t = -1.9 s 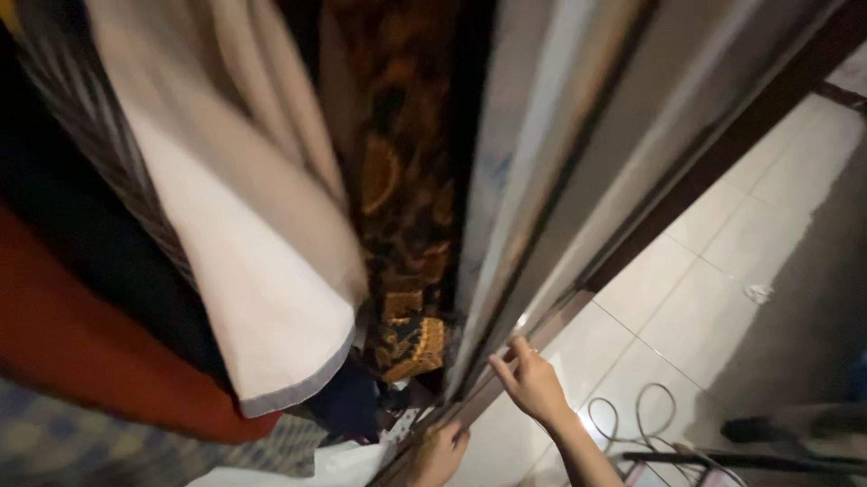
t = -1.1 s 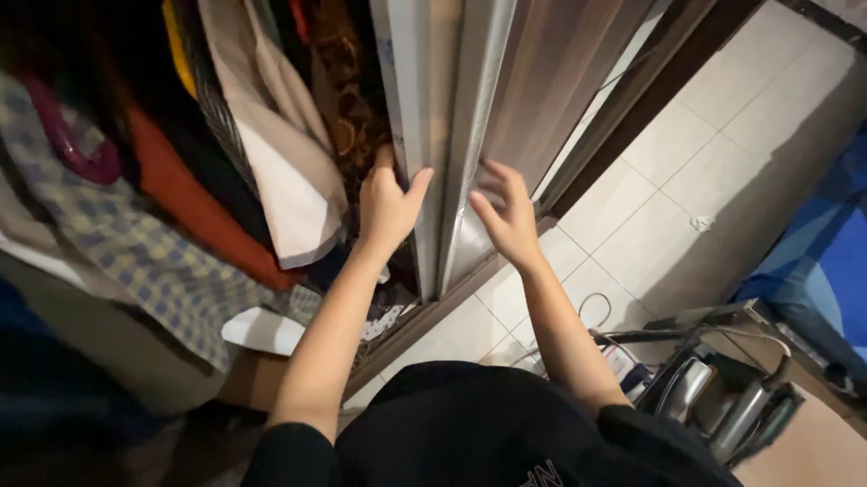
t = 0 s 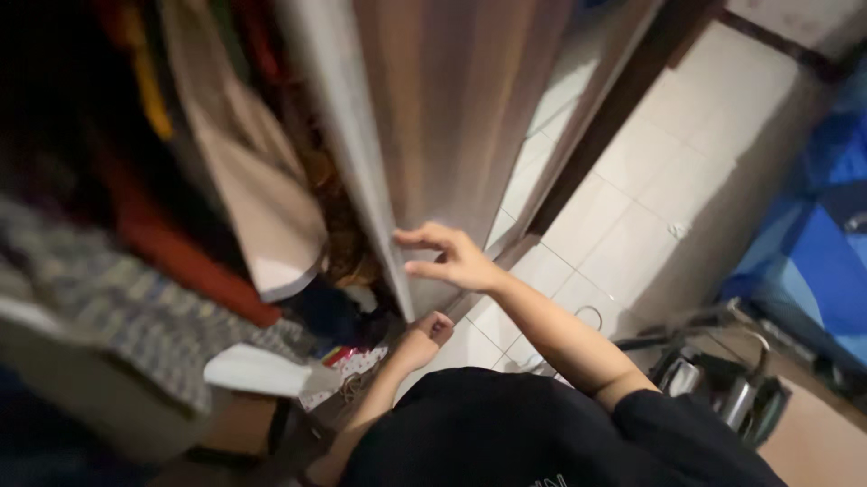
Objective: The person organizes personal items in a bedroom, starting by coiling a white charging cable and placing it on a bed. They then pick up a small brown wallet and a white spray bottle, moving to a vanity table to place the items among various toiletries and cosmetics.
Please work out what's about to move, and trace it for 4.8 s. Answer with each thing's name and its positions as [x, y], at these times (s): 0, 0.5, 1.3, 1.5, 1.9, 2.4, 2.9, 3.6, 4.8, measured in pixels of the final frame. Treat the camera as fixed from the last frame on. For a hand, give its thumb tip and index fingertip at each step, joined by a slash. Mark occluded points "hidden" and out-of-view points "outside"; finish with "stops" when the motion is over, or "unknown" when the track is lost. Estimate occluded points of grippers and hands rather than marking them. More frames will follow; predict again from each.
brown mirrored sliding wardrobe door: [454, 135] [456, 136] [313, 163] [300, 156] [333, 128] [402, 251] hidden hidden hidden
left hand: [446, 334]/[444, 329] [405, 279]/[371, 277] [346, 308]/[329, 324] [351, 314]/[333, 325] [407, 292]/[392, 291] [447, 253]/[436, 245] [501, 217]/[490, 208] [654, 63]/[644, 12] [775, 109]/[773, 112]
right hand: [409, 271]/[396, 241] [526, 180]/[516, 175] [530, 255]/[521, 250] [530, 252]/[523, 249] [555, 224]/[549, 223] [629, 61]/[678, 38] [630, 16]/outside [641, 8]/outside [759, 223]/[764, 226]

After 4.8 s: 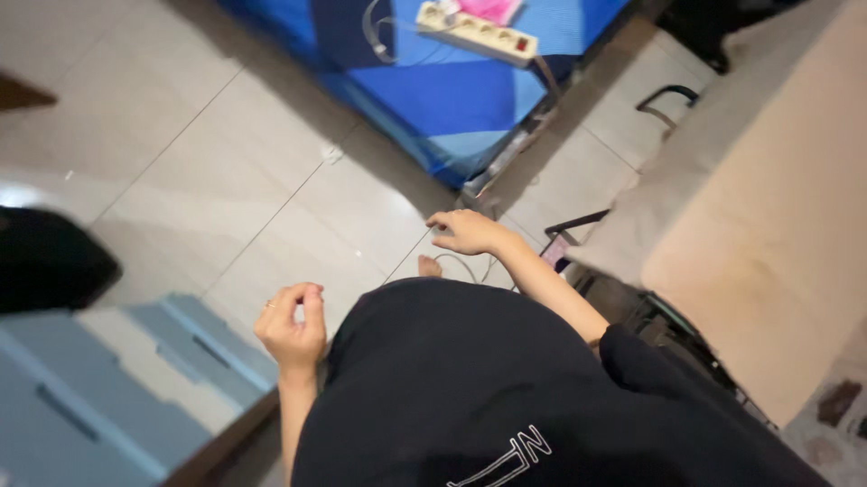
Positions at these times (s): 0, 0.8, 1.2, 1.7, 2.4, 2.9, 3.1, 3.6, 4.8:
white charging cable: [386, 34] [386, 34] [386, 34] [386, 34] [386, 34] outside outside outside outside
white charger plug adapter: [447, 11] [447, 11] [447, 11] [447, 11] [432, 1] outside outside outside [491, 87]
left hand: [311, 285]/[316, 288] [377, 91]/[378, 102] [356, 11]/[356, 13] [395, 16]/[397, 13] [410, 50]/[421, 42] outside outside outside outside
right hand: [435, 240]/[430, 221] [499, 199]/[503, 193] [450, 137]/[458, 133] [457, 40]/[466, 28] [424, 2]/outside outside outside outside [469, 71]/[475, 79]

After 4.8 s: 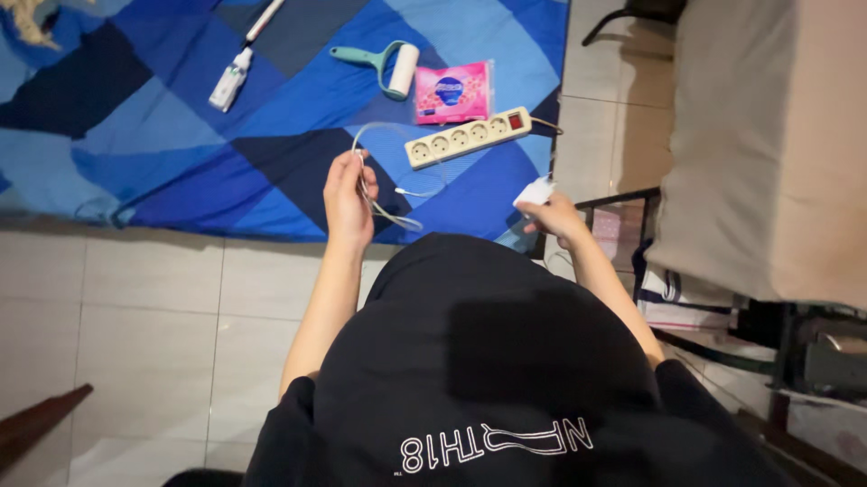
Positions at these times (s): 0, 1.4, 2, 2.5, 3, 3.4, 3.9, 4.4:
white charging cable: [377, 183] [455, 128] [411, 157] [376, 162] [461, 171] [348, 135] [403, 157] [405, 160]
white charger plug adapter: [535, 195] [463, 168] stops
left hand: [359, 157]/[369, 155] [251, 246]/[257, 261] [385, 150]/[405, 181] [329, 139]/[318, 84] [425, 200]/[438, 243] [354, 123]/[320, 55] [396, 171]/[436, 178] [434, 178]/[447, 146]
right hand: [518, 203]/[520, 200] [680, 37]/[657, 77] [429, 168]/[417, 164] [427, 180]/[419, 172] [451, 139]/[446, 132] [441, 183]/[433, 171] [442, 117]/[432, 120] [446, 195]/[449, 182]

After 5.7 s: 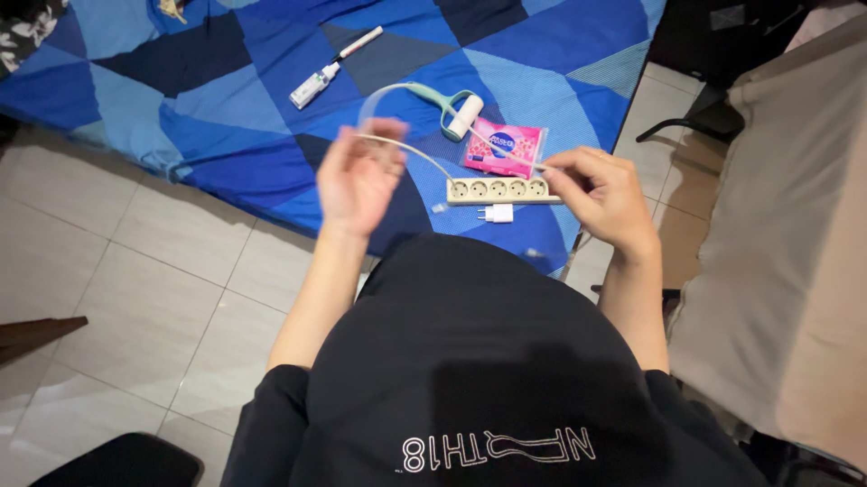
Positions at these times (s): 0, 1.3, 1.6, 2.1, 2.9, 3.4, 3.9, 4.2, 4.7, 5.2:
white charging cable: [427, 122] [566, 213] [500, 154] [462, 190] [530, 173] [539, 224] [486, 157] [505, 195] [461, 184] [491, 213]
left hand: [362, 143]/[387, 134] [338, 215]/[338, 231] [382, 196]/[386, 199] [483, 194]/[483, 208] [525, 190]/[560, 163] [517, 244]/[544, 238] [489, 158]/[510, 124] [502, 212]/[514, 199] [456, 184]/[484, 184] [493, 223]/[506, 222]
right hand: [554, 171]/[552, 167] outside [648, 199]/[652, 192] [509, 206]/[511, 208] [540, 219]/[536, 207] [565, 236]/[568, 224] [504, 207]/[503, 200] [517, 228]/[514, 213] [496, 188]/[487, 186] [515, 221]/[514, 211]

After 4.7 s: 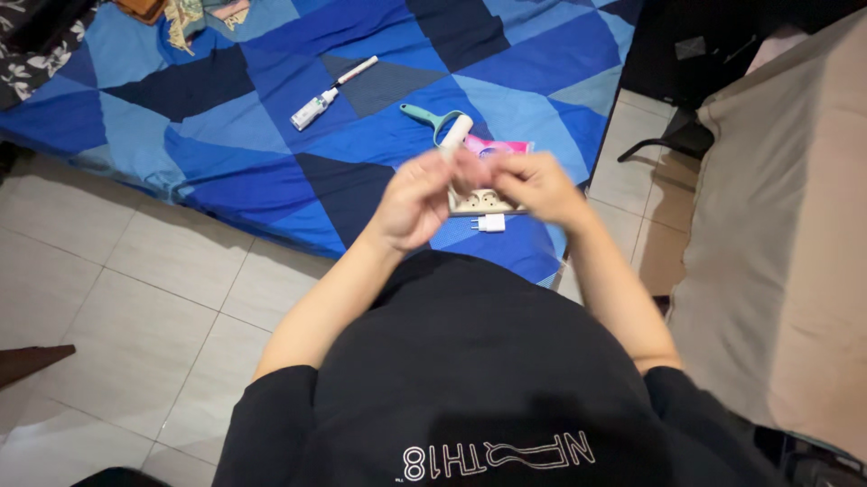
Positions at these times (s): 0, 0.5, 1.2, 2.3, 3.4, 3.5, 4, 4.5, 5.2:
white charging cable: [452, 173] [482, 201] [485, 180] [500, 235] [506, 195] [509, 199] [489, 204] [480, 222] [501, 204]
left hand: [448, 168]/[473, 169] [484, 211]/[496, 212] [495, 211]/[500, 184] [491, 227]/[514, 252] [505, 214]/[512, 215] [506, 212]/[522, 217] [475, 187]/[481, 216] [483, 197]/[491, 220] [505, 210]/[503, 213]
right hand: [485, 178]/[477, 178] [503, 206]/[502, 196] [507, 202]/[504, 188] [533, 200]/[529, 192] [526, 191]/[529, 187] [526, 186]/[529, 183] [521, 212]/[516, 199] [502, 216]/[494, 194] [506, 202]/[512, 188]

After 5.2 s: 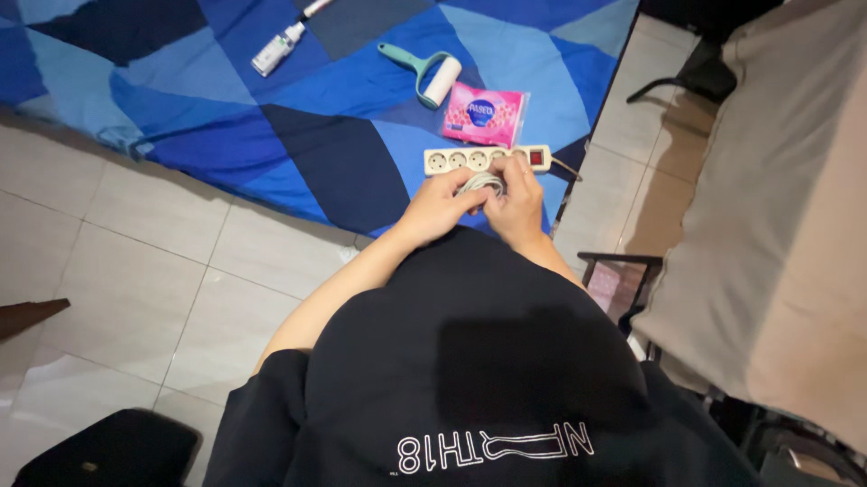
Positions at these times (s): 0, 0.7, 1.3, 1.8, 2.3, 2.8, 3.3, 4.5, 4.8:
white charging cable: [481, 185] [417, 191] [403, 182] [411, 184] [411, 178] [443, 198] [447, 211] [436, 208] [430, 217]
white charger plug adapter: hidden [473, 187] [504, 193] [472, 211] [460, 217] [481, 221] hidden [474, 240] [470, 238]
left hand: [484, 193]/[484, 195] [419, 191]/[424, 190] [404, 176]/[405, 175] [419, 183]/[415, 177] [424, 184]/[417, 173] [419, 209]/[422, 186] [455, 233]/[429, 181] [431, 206]/[432, 197] [427, 198]/[435, 205]
right hand: [487, 182]/[493, 167] [482, 195]/[473, 181] [487, 208]/[481, 202] [466, 177]/[449, 176] [430, 185]/[431, 180] [458, 189]/[458, 174] [443, 221]/[437, 191] [455, 202]/[450, 204] [442, 200]/[444, 208]

